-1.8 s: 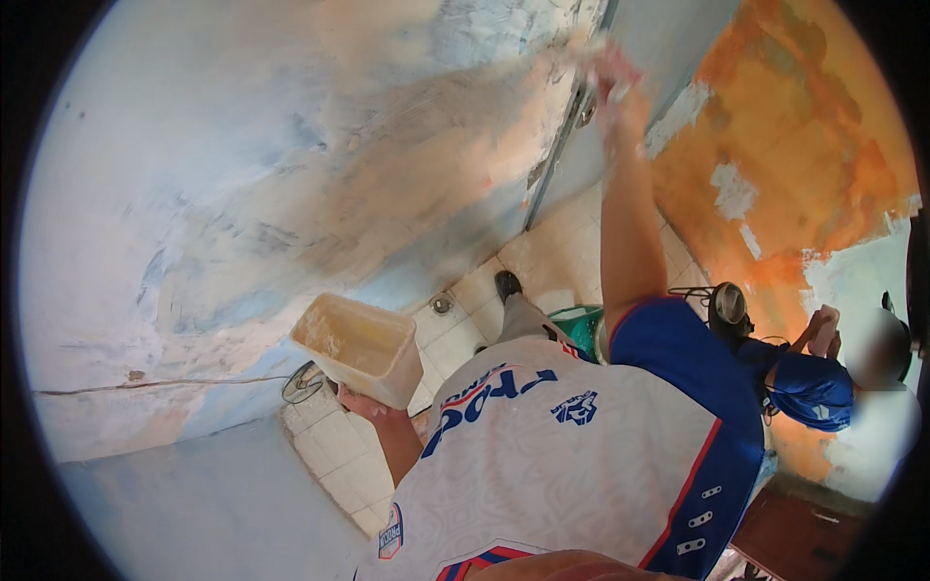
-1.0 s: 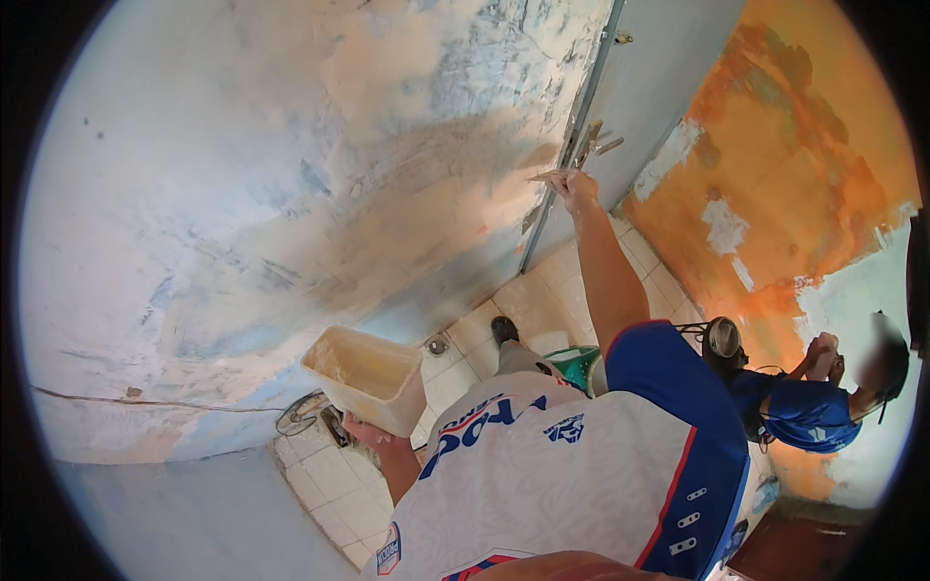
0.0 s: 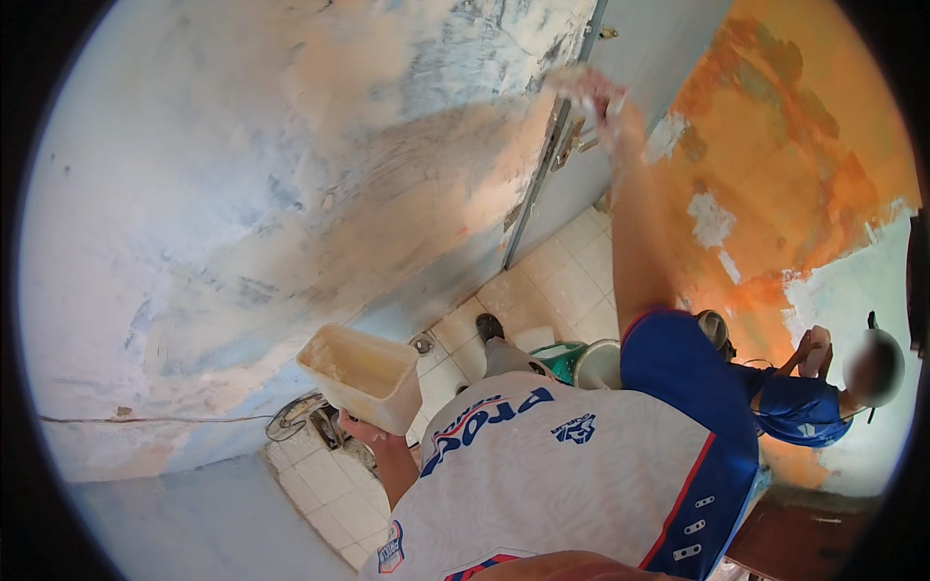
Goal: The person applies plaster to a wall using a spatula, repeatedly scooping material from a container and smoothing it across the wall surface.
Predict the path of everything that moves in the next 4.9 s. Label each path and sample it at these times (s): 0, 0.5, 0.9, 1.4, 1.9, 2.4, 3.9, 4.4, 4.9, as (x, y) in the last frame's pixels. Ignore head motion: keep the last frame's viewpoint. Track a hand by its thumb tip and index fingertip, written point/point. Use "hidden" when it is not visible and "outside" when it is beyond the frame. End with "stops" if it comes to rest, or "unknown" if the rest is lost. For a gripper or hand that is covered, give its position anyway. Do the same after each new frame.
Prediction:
red plastic plaster spatula: (577, 81) (578, 23) (553, 55) (545, 96) (573, 91) (586, 83) (516, 62) (513, 56) (547, 69)
right hand: (602, 85)/(586, 77) (609, 23)/(589, 22) (569, 44)/(566, 47) (563, 76)/(552, 81) (589, 76)/(584, 75) (621, 76)/(599, 80) (509, 89)/(513, 79) (507, 91)/(514, 70) (551, 94)/(555, 71)

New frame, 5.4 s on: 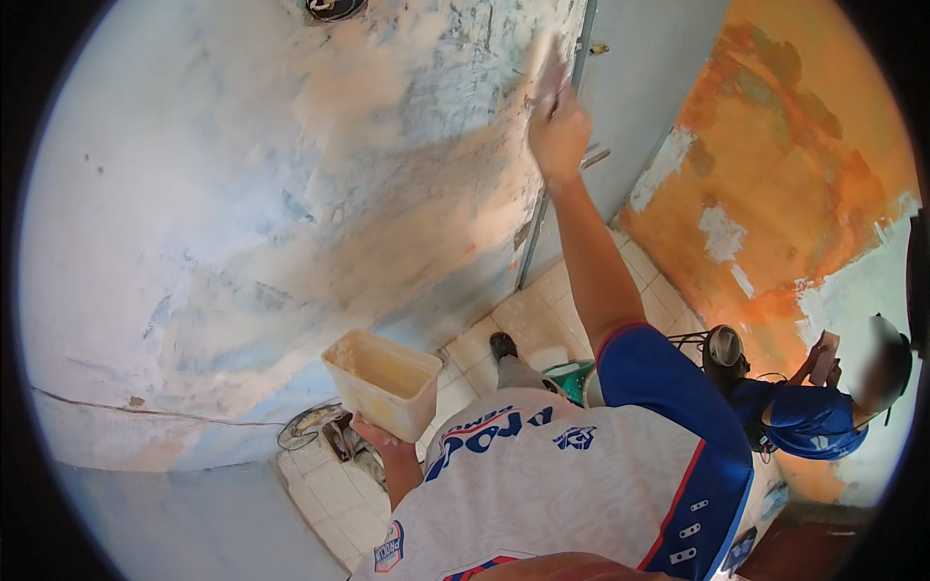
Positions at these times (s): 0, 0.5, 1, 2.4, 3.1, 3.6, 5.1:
cream plastic plaster container: (382, 381) (375, 392) (375, 396) (377, 387) (367, 401) (368, 388) (367, 378)
red plastic plaster spatula: (551, 76) (555, 165) (552, 81) (570, 109) (497, 121) (518, 128) (461, 136)
left hand: (359, 406)/(367, 379) (355, 419)/(365, 392) (353, 426)/(361, 399) (350, 413)/(361, 387) (343, 429)/(351, 400) (348, 418)/(354, 390) (354, 405)/(359, 379)
right hand: (542, 96)/(548, 74) (566, 166)/(558, 157) (584, 69)/(570, 67) (556, 131)/(556, 116) (497, 155)/(501, 143) (528, 139)/(529, 116) (467, 172)/(462, 156)

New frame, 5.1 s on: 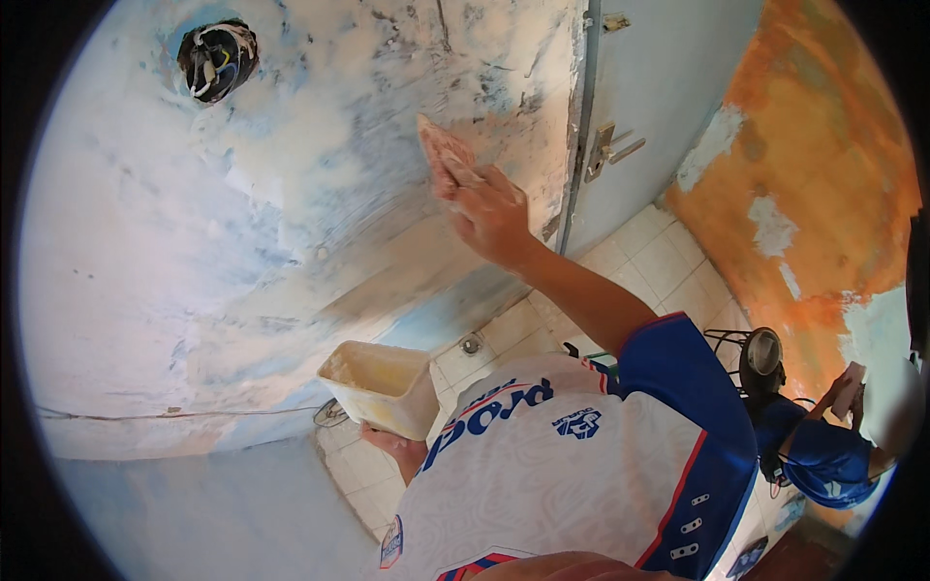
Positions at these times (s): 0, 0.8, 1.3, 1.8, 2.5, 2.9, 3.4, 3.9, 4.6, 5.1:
cream plastic plaster container: (379, 386) (378, 385) (379, 386) (383, 385) (384, 379) (386, 384) (382, 382) (386, 384) (377, 380) (348, 407)
red plastic plaster spatula: (448, 153) (557, 91) (577, 118) (563, 138) (534, 152) (581, 141) (578, 138) (566, 151) (518, 179) (573, 183)
left hand: (365, 413)/(372, 387) (364, 414)/(374, 390) (363, 416)/(371, 395) (364, 413)/(376, 392) (364, 406)/(376, 383) (368, 412)/(376, 391) (364, 412)/(374, 387) (365, 414)/(376, 389) (354, 406)/(366, 381) (331, 432)/(343, 407)
right hand: (458, 194)/(449, 177) (544, 132)/(549, 115) (566, 155)/(569, 146) (555, 176)/(556, 161) (524, 190)/(531, 177) (582, 163)/(590, 146) (567, 153)/(578, 134) (559, 171)/(566, 164) (506, 216)/(511, 199) (569, 199)/(575, 192)

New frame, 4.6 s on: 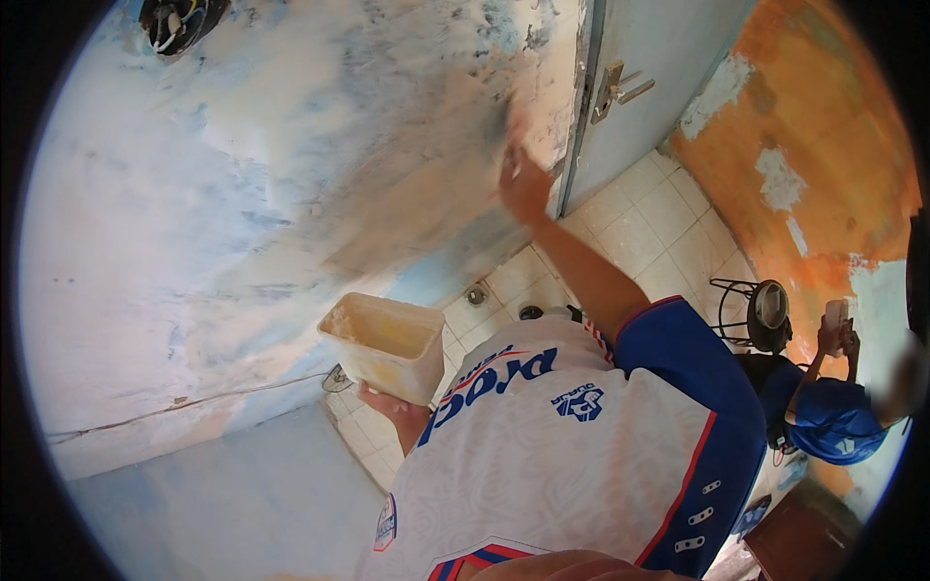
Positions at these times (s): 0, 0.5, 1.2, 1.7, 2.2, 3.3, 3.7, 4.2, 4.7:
cream plastic plaster container: (384, 344) (357, 376) (359, 393) (368, 395) (370, 403) (376, 399) (379, 398) (372, 394) (369, 386)
red plastic plaster spatula: (517, 121) (576, 125) (501, 165) (504, 157) (543, 137) (545, 127) (547, 165) (517, 165) (462, 165)
left hand: (362, 375)/(373, 347) (341, 405)/(352, 377) (339, 418)/(350, 395) (345, 421)/(356, 397) (349, 427)/(359, 403) (354, 428)/(365, 403) (356, 426)/(367, 402) (353, 422)/(364, 397) (352, 413)/(359, 387)
right hand: (508, 160)/(511, 143) (572, 140)/(578, 133) (500, 196)/(504, 177) (490, 184)/(497, 170) (532, 161)/(543, 147) (534, 153)/(542, 137) (539, 192)/(542, 171) (519, 189)/(519, 168) (488, 195)/(487, 169)

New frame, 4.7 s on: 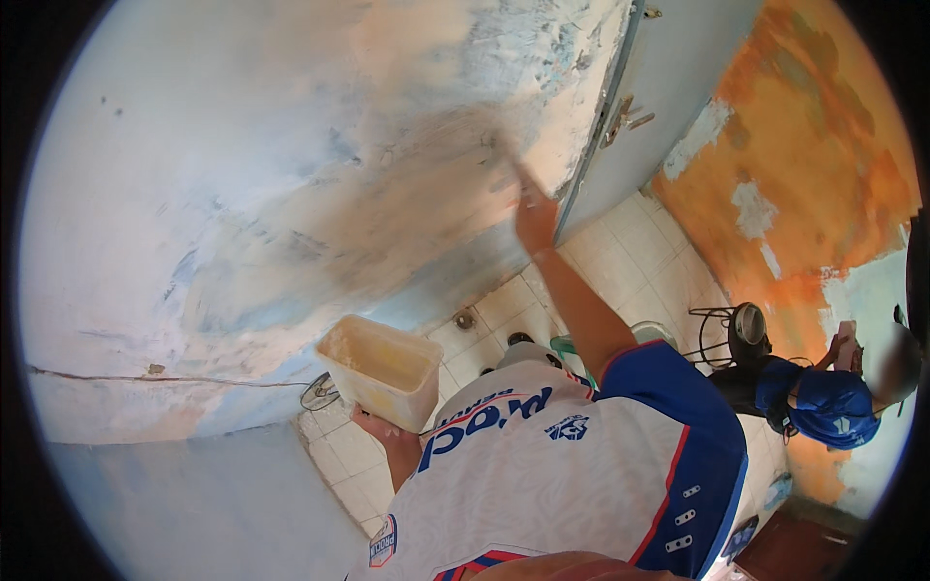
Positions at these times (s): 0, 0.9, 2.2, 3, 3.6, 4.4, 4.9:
cream plastic plaster container: (381, 369) (370, 369) (396, 334) (412, 314) (414, 317) (423, 323) (412, 325)
red plastic plaster spatula: (509, 154) (526, 118) (545, 105) (530, 107) (504, 129) (614, 43) (580, 38)
left hand: (358, 397)/(369, 370) (350, 396)/(357, 368) (378, 364)/(388, 338) (396, 345)/(401, 319) (398, 348)/(401, 322) (403, 354)/(406, 327) (395, 359)/(397, 332)
right hand: (528, 182)/(529, 160) (516, 147)/(521, 135) (540, 141)/(543, 120) (558, 145)/(559, 121) (534, 166)/(529, 142) (617, 77)/(621, 61) (575, 71)/(568, 53)

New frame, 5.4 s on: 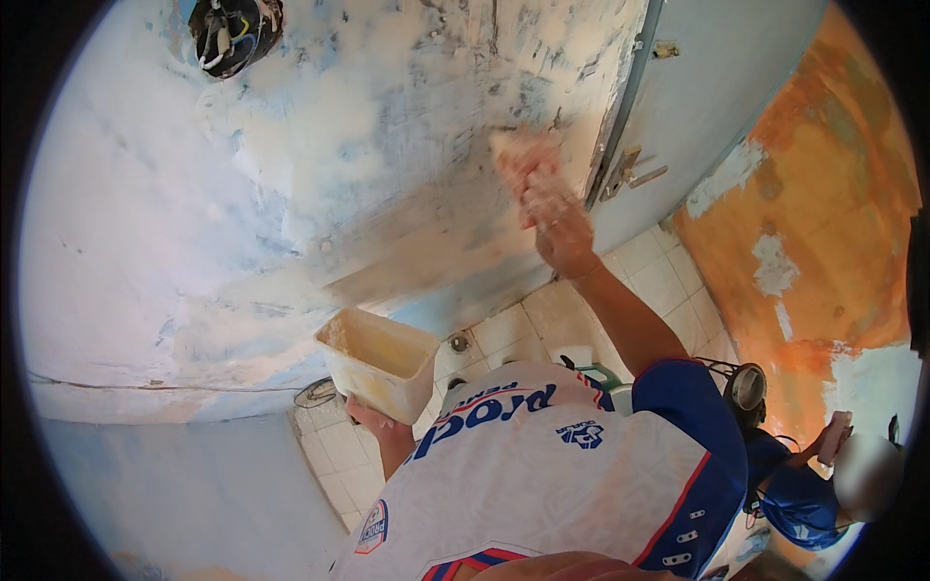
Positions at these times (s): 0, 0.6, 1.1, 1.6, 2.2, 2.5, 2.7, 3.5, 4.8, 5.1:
cream plastic plaster container: (378, 362) (376, 372) (379, 363) (383, 357) (386, 367) (375, 376) (368, 383) (360, 381) (348, 407) (351, 398)
red plastic plaster spatula: (525, 164) (545, 127) (478, 207) (580, 21) outside (504, 172) (638, 49) (397, 330) (340, 440) (340, 427)
left hand: (353, 385)/(362, 359) (354, 400)/(361, 374) (357, 396)/(364, 368) (361, 392)/(370, 366) (361, 398)/(370, 371) (350, 408)/(359, 380) (347, 412)/(355, 385) (313, 412)/(313, 368) (296, 436)/(280, 367) (297, 426)/(293, 374)
right hand: (535, 202)/(525, 184) (563, 180)/(555, 166) (505, 230)/(487, 212) (570, 78)/(568, 52) (588, 64)/(580, 31) (536, 208)/(528, 185) (611, 83)/(616, 50) (436, 352)/(419, 309) (360, 443)/(339, 416) (361, 421)/(341, 391)

